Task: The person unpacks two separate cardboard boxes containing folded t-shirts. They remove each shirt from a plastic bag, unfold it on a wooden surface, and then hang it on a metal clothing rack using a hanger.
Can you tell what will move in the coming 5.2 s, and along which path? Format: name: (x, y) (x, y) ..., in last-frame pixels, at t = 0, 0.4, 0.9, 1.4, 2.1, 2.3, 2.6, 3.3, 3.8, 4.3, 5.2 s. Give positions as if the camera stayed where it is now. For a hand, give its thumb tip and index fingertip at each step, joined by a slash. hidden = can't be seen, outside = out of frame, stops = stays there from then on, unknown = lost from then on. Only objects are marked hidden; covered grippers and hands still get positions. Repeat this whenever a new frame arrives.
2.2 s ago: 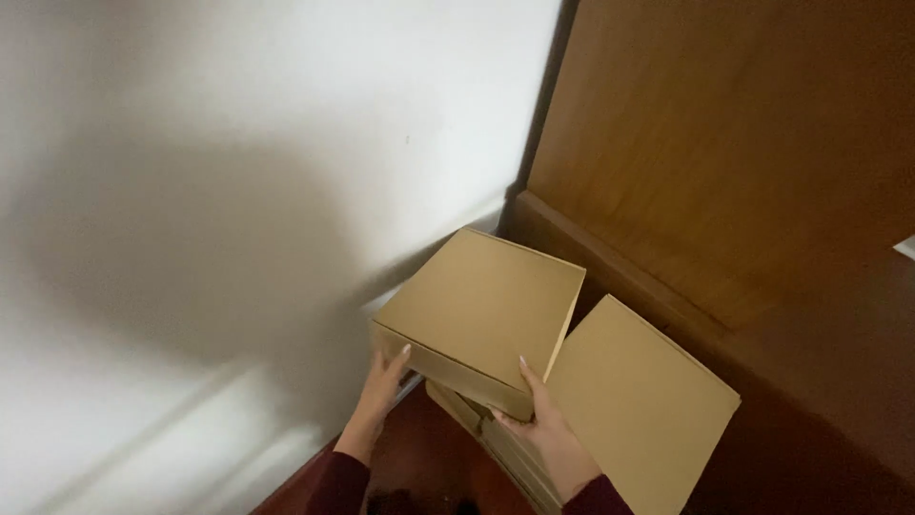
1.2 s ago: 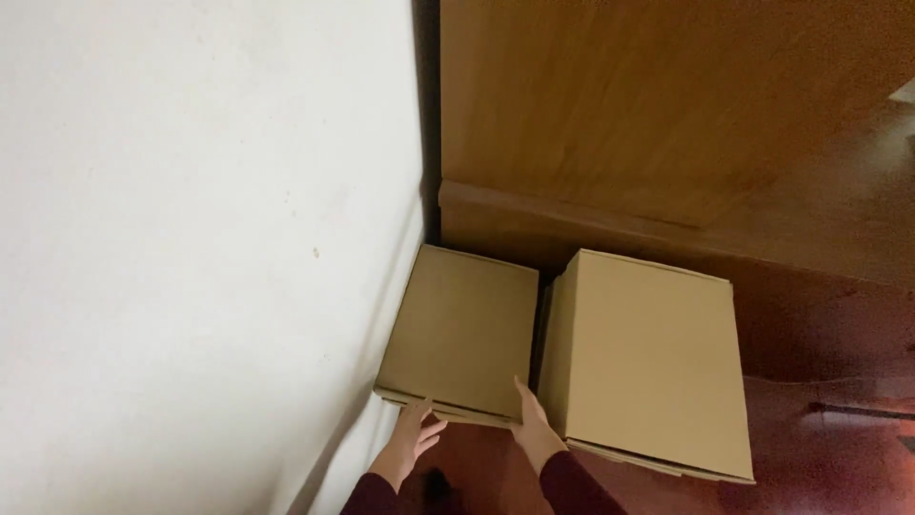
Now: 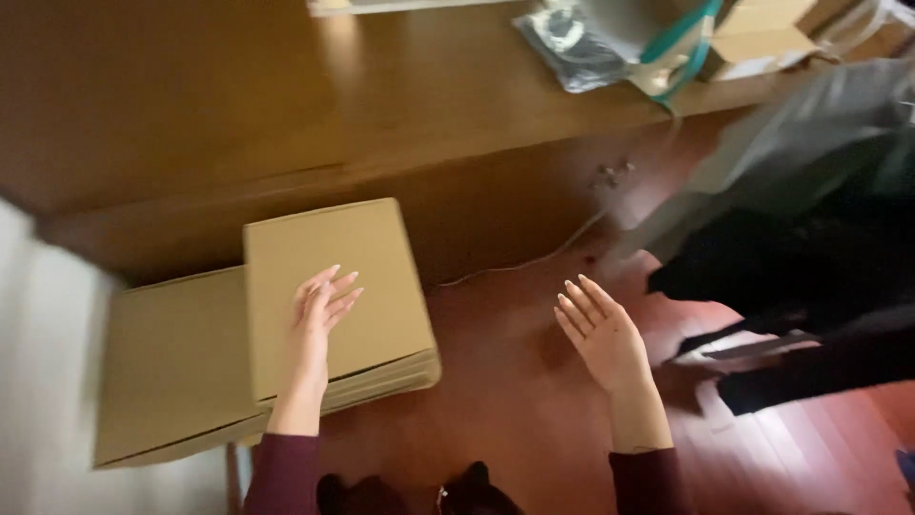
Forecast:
clear plastic bag: (572, 47) (572, 47) (572, 47) (572, 47) (574, 47) (575, 27) (537, 14) (486, 69) (488, 43) (480, 32) (487, 52)
black graphic t-shirt: (572, 50) (572, 50) (572, 50) (572, 50) (574, 44) (576, 16) (510, 2) (442, 36) (458, 11) (457, 4) outside
left hand: (325, 282)/(335, 270) (496, 228)/(499, 220) (534, 126)/(535, 125) (564, 66)/(561, 76) (498, 30)/(498, 43) (482, 16)/(483, 30) outside/(477, 28) (469, 42)/(460, 40) (551, 29)/(539, 35) (500, 17)/(496, 26) (489, 20)/(487, 21)
right hand: (598, 296)/(582, 279) (692, 289)/(672, 276) (691, 164)/(672, 166) (663, 85)/(650, 92) (604, 49)/(606, 60) (592, 15)/(594, 23) (527, 28)/(525, 5) (551, 57)/(547, 68) (533, 33)/(538, 45) (550, 51)/(564, 18) (483, 40)/(467, 46)

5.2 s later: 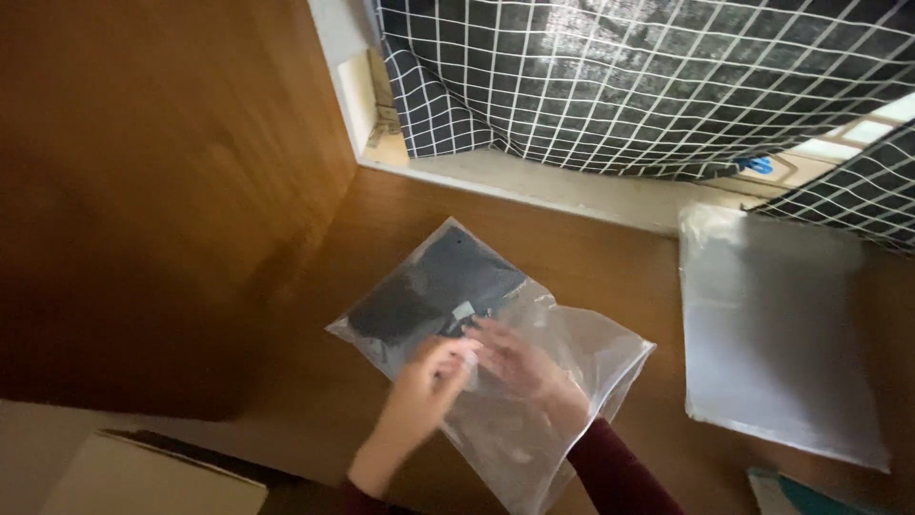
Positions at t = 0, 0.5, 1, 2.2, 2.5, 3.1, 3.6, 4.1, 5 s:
clear plastic bag: (489, 358) (486, 350) (503, 383) (415, 382) (410, 387) (409, 401) (552, 377) (874, 387) (791, 345)
black graphic t-shirt: (429, 298) (434, 308) (458, 364) (628, 465) (627, 439) stops
left hand: (469, 367)/(478, 351) (366, 301)/(357, 308) (370, 328)/(366, 354) (275, 368)/(284, 386) (270, 392)/(268, 403) (270, 397)/(268, 412) (398, 327)/(404, 327) (616, 286)/(646, 303) (715, 292)/(701, 265)
right hand: (490, 340)/(473, 323) (442, 359)/(445, 317) (502, 359)/(491, 348) (662, 445)/(666, 441) (557, 416)/(572, 383) (543, 385)/(548, 415) (730, 396)/(703, 380) outside (827, 446)/(807, 455)

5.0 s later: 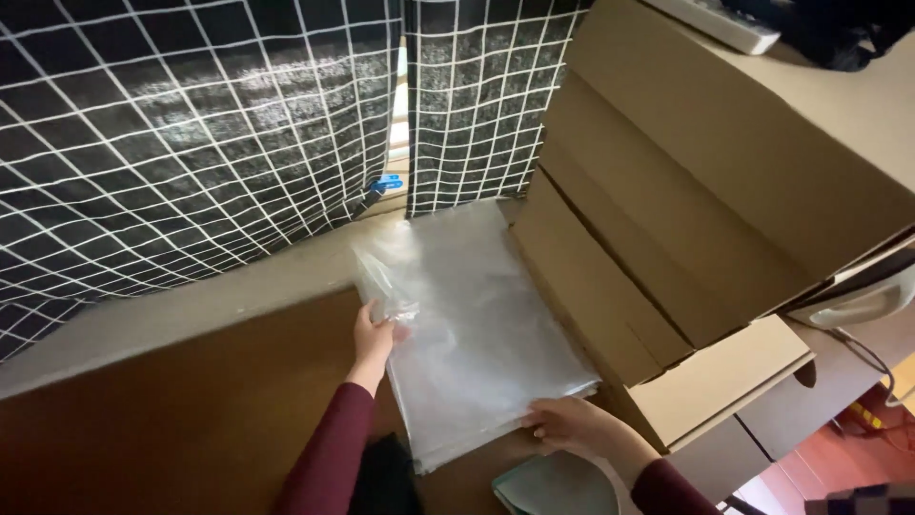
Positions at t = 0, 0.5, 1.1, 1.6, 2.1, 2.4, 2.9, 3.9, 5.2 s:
black graphic t-shirt: (386, 479) (386, 479) outside outside outside outside outside outside outside
left hand: (392, 321)/(375, 299) (371, 368)/(351, 355) outside outside outside outside outside outside outside
right hand: (533, 403)/(528, 418) (576, 381)/(570, 395) (421, 457)/(428, 467) outside (244, 505)/(256, 497) (249, 492)/(255, 480) outside outside outside

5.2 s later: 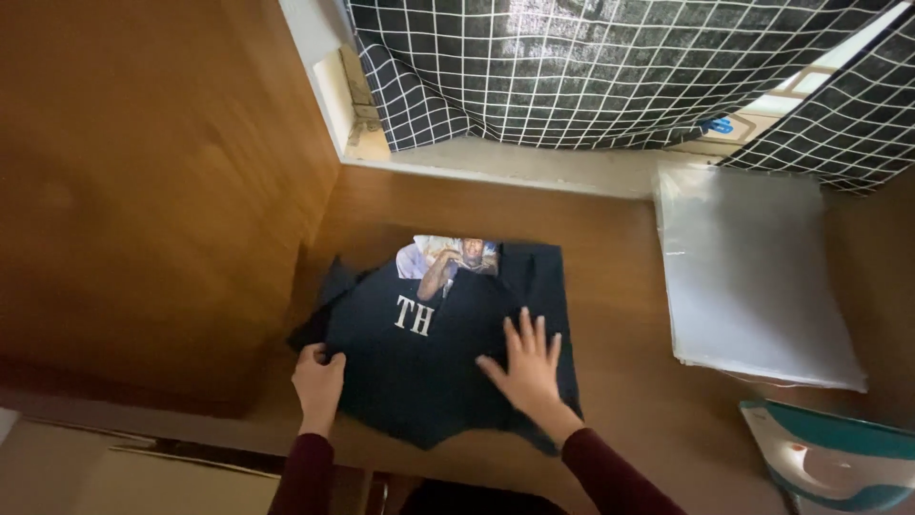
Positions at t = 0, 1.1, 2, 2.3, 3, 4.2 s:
black graphic t-shirt: (440, 348) (440, 349) (490, 349) (489, 317) (484, 313) outside
left hand: (340, 356)/(327, 346) (331, 363)/(317, 351) (366, 353)/(361, 375) (353, 238)/(375, 220) (425, 381)/(436, 386) (417, 441)/(455, 450)
right hand: (480, 360)/(506, 320) (481, 370)/(457, 337) (553, 376)/(571, 392) (617, 240)/(599, 222) (548, 398)/(540, 384) outside

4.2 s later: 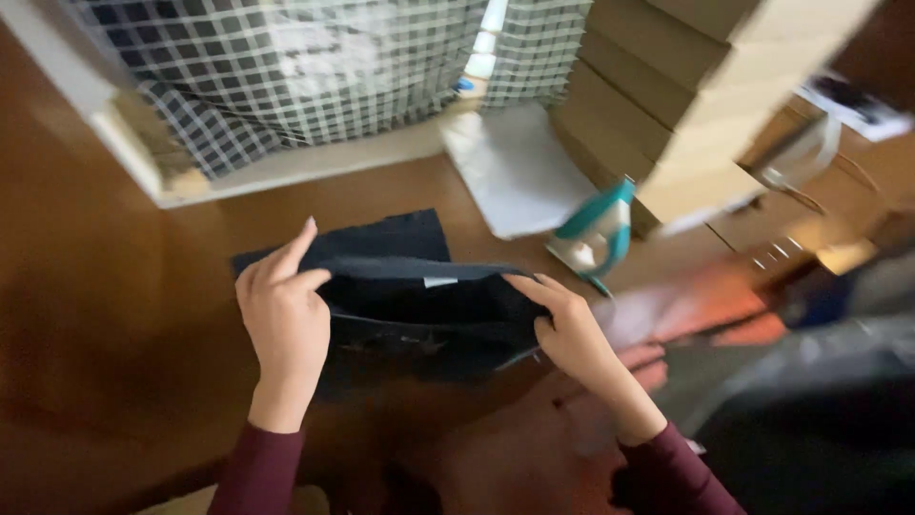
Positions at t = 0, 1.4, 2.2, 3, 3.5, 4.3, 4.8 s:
black graphic t-shirt: (400, 315) outside outside outside outside outside outside
left hand: (299, 285)/(330, 280) outside outside outside outside outside outside
right hand: (538, 320)/(498, 270) outside unknown

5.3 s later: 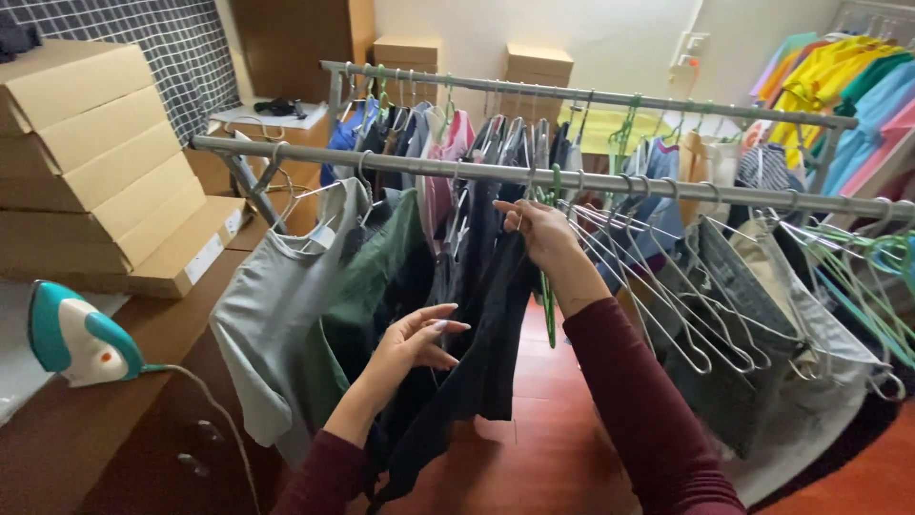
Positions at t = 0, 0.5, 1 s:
left hand: (439, 325)/(454, 308) (435, 321)/(450, 304) (367, 330)/(377, 306)
right hand: (518, 199)/(516, 201) (513, 223)/(514, 223) (491, 310)/(491, 278)

